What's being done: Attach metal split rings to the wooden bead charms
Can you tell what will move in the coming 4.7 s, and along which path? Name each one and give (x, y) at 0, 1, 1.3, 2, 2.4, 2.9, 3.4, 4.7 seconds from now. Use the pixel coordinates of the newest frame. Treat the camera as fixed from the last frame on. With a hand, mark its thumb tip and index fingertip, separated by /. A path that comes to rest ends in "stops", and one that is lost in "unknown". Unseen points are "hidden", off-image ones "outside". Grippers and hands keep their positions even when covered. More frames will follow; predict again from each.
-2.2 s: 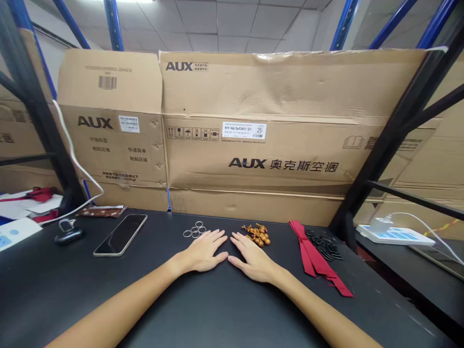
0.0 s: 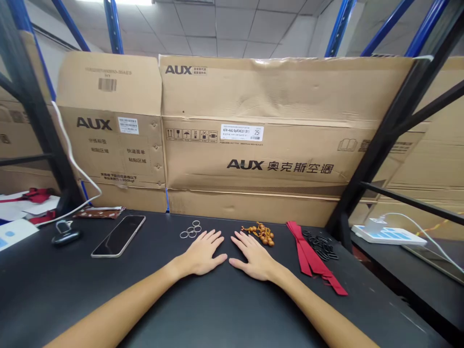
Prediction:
metal split ring: (197, 229) hidden hidden (223, 247) (227, 250) (224, 253) (224, 252) hidden
left hand: (227, 257)/(226, 239) (226, 257)/(227, 243) (226, 255)/(224, 239) (225, 251)/(228, 253) (225, 250)/(228, 255) (227, 255)/(223, 256) stops

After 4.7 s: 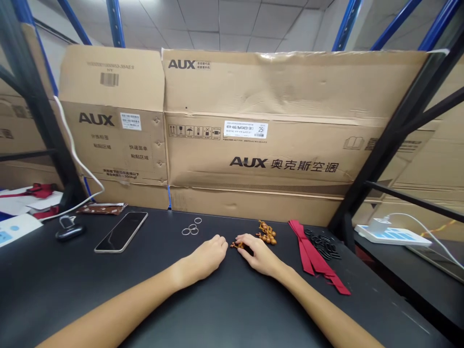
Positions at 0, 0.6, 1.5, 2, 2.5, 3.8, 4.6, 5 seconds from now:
wooden bead charm: (239, 246) (242, 245) (237, 248) (236, 248) (235, 250) (231, 250) (228, 247) (226, 245)
left hand: (220, 252)/(226, 255) (229, 242)/(230, 252) (231, 247)/(231, 255) (231, 246)/(229, 255) (229, 241)/(228, 249) (233, 248)/(233, 252) stops
right hand: (240, 249)/(235, 246) (238, 243)/(237, 246) (235, 249)/(230, 248) (234, 252)/(230, 246) (233, 253)/(228, 240) (237, 241)/(242, 251) (237, 246)/(237, 254) (229, 256)/(231, 254)

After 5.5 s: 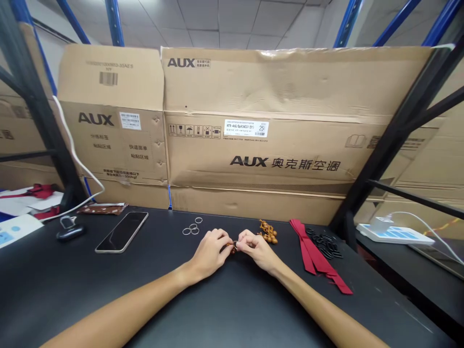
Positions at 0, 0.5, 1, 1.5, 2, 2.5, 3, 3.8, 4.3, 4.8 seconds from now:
metal split ring: (237, 246) (240, 248) (238, 245) (238, 231) (239, 218) stops
wooden bead charm: (233, 248) (233, 250) (234, 251) (233, 241) (234, 215) stops
left hand: (233, 245)/(233, 250) (233, 247)/(235, 251) (234, 246)/(233, 253) (232, 253)/(233, 251) (228, 248)/(228, 236) stops
right hand: (237, 244)/(238, 253) (240, 239)/(244, 255) (239, 237)/(241, 248) (235, 250)/(235, 252) (236, 250)/(235, 236) (237, 250)/(235, 236) (236, 250)/(235, 236) (236, 250)/(235, 236) (236, 248)/(235, 234) (263, 233)/(262, 235)

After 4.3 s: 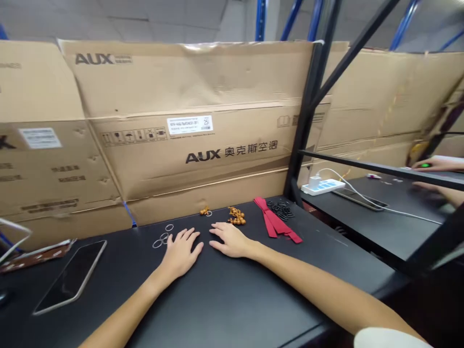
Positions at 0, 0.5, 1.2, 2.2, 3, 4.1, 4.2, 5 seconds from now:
metal split ring: hidden hidden hidden (205, 240) (208, 242) (209, 251) stops
wooden bead charm: hidden (234, 226) (235, 224) (223, 234) (220, 239) (216, 249) stops
metal split ring: (165, 236) (165, 236) (165, 236) hidden (203, 237) hidden hidden hidden
left hand: (201, 243)/(200, 234) (203, 245)/(201, 235) (203, 245)/(200, 235) (206, 248)/(209, 240) (206, 248)/(212, 241) (205, 244)/(205, 251) (205, 243)/(205, 250) (205, 244)/(205, 242)
right hand: (211, 244)/(209, 232) (233, 222)/(233, 223) (237, 221)/(241, 223) (226, 234)/(222, 232) (219, 241)/(211, 239) (214, 252)/(215, 254) (214, 252)/(214, 254) (221, 244)/(217, 242)

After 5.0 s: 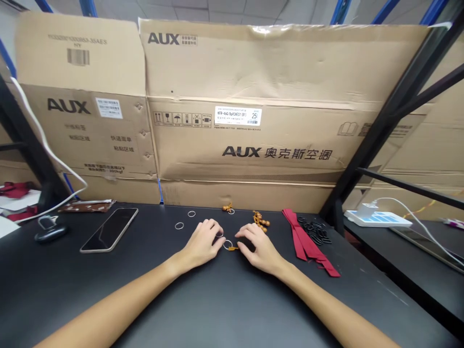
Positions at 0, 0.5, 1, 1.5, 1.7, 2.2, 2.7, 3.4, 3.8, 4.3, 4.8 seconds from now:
metal split ring: (228, 245) (229, 247) (229, 251) (227, 253) (226, 255) (226, 253) (229, 253) (227, 251) stops
left hand: (224, 238)/(224, 236) (230, 251)/(228, 245) (229, 252)/(229, 254) (225, 248)/(225, 249) (222, 248)/(224, 251) (226, 255)/(223, 250) (232, 256)/(228, 252) (231, 253)/(228, 255) (228, 257)/(229, 258) (228, 249)/(229, 247) (229, 248)/(230, 244)
right hand: (240, 243)/(236, 240) (243, 247)/(237, 247) (249, 244)/(240, 242) (241, 247)/(237, 248) (239, 248)/(236, 250) (238, 249)/(236, 250) (237, 248)/(236, 251) (237, 247)/(237, 252) (241, 240)/(242, 247) (235, 246)/(237, 253) (236, 247)/(236, 253)

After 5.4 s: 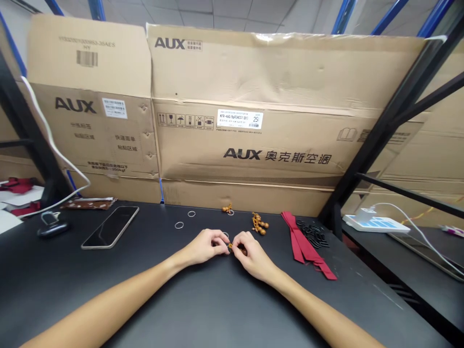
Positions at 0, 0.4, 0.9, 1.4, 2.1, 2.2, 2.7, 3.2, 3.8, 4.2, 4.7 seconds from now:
metal split ring: (225, 248) (226, 249) (226, 249) (225, 249) (226, 248) (226, 249) (226, 247) (226, 247) (227, 248) (226, 246) (227, 238)
wooden bead charm: (232, 246) (233, 247) (234, 248) (231, 250) (233, 247) (234, 247) (233, 245) (234, 245) (234, 246) (233, 246) (234, 237)
metal split ring: (225, 235) (225, 235) (225, 235) (225, 235) (225, 235) (225, 235) (225, 235) (225, 235) (225, 235) (225, 235) (213, 227)
left hand: (229, 250)/(229, 246) (229, 250)/(230, 245) (229, 252)/(231, 250) (228, 250)/(225, 254) (228, 252)/(229, 254) (229, 254)/(228, 253) (228, 251)/(228, 253) (228, 252)/(229, 254) (227, 250)/(229, 255) (229, 250)/(229, 248) (220, 236)/(216, 231)
right hand: (235, 246)/(236, 252) (235, 248)/(237, 253) (238, 247)/(239, 251) (235, 251)/(235, 253) (238, 244)/(238, 249) (237, 245)/(237, 249) (238, 244)/(237, 248) (238, 242)/(238, 247) (237, 243)/(237, 247) (238, 245)/(237, 246) (233, 246)/(229, 244)

